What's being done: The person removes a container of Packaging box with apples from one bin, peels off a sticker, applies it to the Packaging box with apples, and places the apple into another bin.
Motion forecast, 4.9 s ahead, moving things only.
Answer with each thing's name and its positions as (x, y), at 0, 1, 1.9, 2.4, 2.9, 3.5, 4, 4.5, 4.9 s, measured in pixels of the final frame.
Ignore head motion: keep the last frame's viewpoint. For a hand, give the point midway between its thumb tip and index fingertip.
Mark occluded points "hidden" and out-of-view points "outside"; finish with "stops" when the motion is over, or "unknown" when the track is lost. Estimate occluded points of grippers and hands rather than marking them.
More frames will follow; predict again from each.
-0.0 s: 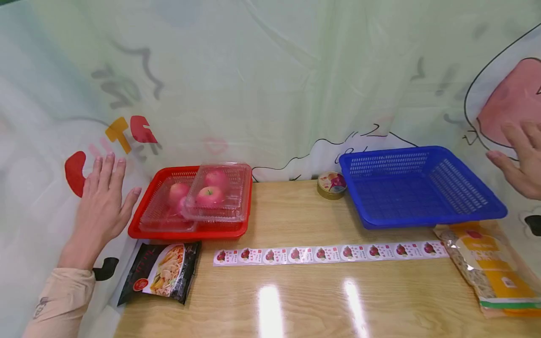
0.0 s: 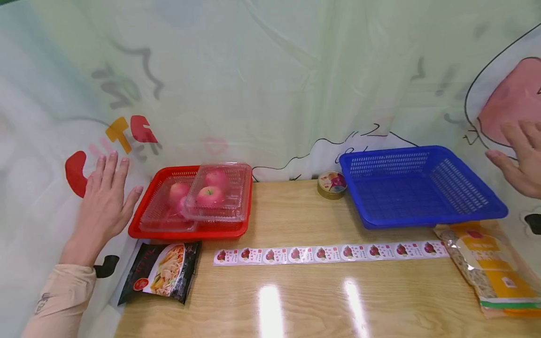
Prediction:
clear plastic box with two apples: (220, 192) (220, 192) (220, 192) (218, 192) (218, 194) (234, 188) (270, 187) (298, 197) (302, 206)

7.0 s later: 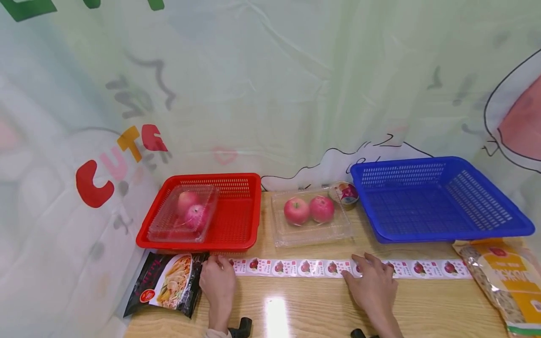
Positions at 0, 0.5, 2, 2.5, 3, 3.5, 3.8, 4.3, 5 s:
long strip of fruit stickers: (344, 269) (344, 268) (348, 269) (345, 273) (349, 276) (351, 279) (351, 280) (348, 279) (351, 285)
white fruit label sticker: (238, 267) hidden (249, 258) (256, 263) (259, 263) (266, 259) (271, 251) (277, 247) (273, 257)
left hand: (233, 259) (248, 258) (257, 261) (264, 261) (266, 262) (260, 262) (251, 262) (238, 256) (284, 256)
right hand: (360, 264) (364, 265) (295, 259) (267, 263) (273, 262) (281, 257) (288, 249) (294, 246) (290, 259)

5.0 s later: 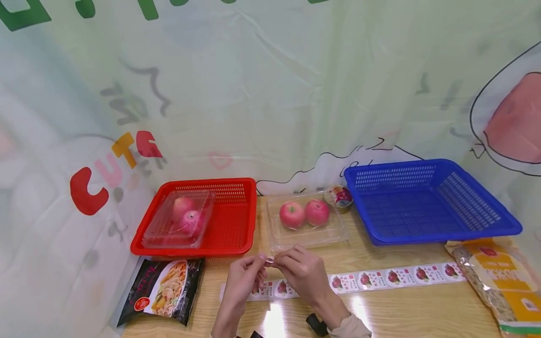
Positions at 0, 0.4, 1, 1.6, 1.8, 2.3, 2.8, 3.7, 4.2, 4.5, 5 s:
white fruit label sticker: (269, 260) (277, 246) (297, 222) (304, 211) stops
left hand: (280, 260) (284, 251) (299, 226) (305, 213) (304, 213) (305, 214) (307, 211) (310, 248) (311, 239) (308, 238) (305, 233)
right hand: (286, 262) (303, 238) (320, 223) (329, 210) (328, 210) (328, 212) (332, 204) (502, 239) (473, 238) (468, 235) (466, 237)

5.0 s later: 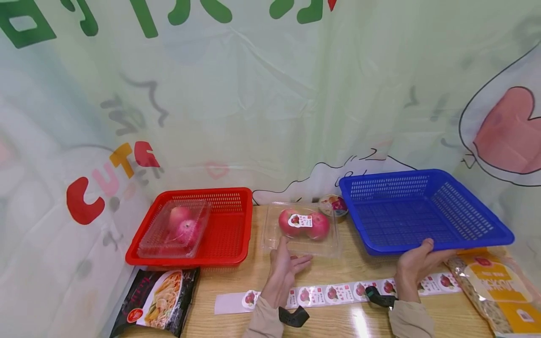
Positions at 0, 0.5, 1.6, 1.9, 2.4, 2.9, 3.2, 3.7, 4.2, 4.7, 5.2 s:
clear plastic box with two apples: (303, 228) (307, 230) (369, 204) (397, 202) (414, 195) (424, 200) (432, 205) (437, 211) (434, 212) (429, 210) (429, 210)
white fruit label sticker: (300, 221) (304, 220) (365, 189) (388, 185) (412, 180) (422, 186) (433, 195) (436, 202) stops
left hand: (300, 241) (306, 238) (339, 197) (372, 195) (396, 188) (410, 190) (417, 196) (423, 201) (405, 199) (383, 194) (308, 249)

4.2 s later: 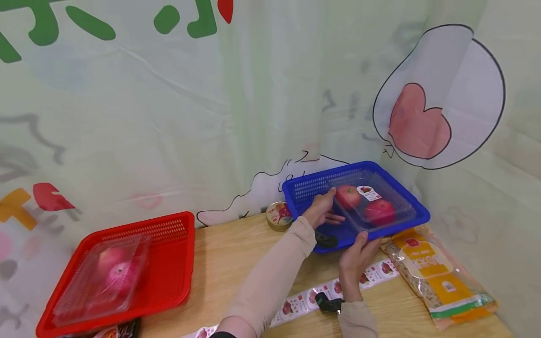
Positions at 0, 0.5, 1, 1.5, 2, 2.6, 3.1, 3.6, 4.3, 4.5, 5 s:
left hand: (344, 194) (317, 195) (252, 264) (201, 329) outside outside outside (176, 327) (170, 293) (169, 291) (167, 286)
right hand: (387, 229) (387, 226) (387, 227) (388, 230) (393, 224) (251, 226) (175, 240) (166, 244) (156, 248) (153, 249) (150, 249)

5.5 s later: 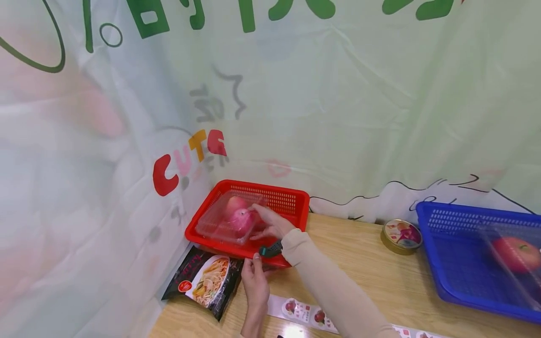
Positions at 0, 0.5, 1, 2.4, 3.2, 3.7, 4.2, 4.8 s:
clear plastic box with two apples: (232, 216) (239, 211) (268, 207) (366, 261) (375, 265) (367, 263) (360, 257) (360, 257)
left hand: (271, 250) (273, 253) (272, 255) (273, 257) (274, 257) (274, 257) (274, 258) (281, 276)
right hand: (261, 208) (271, 201) (310, 194) (415, 274) (412, 287) (404, 291) (393, 295) (329, 312)

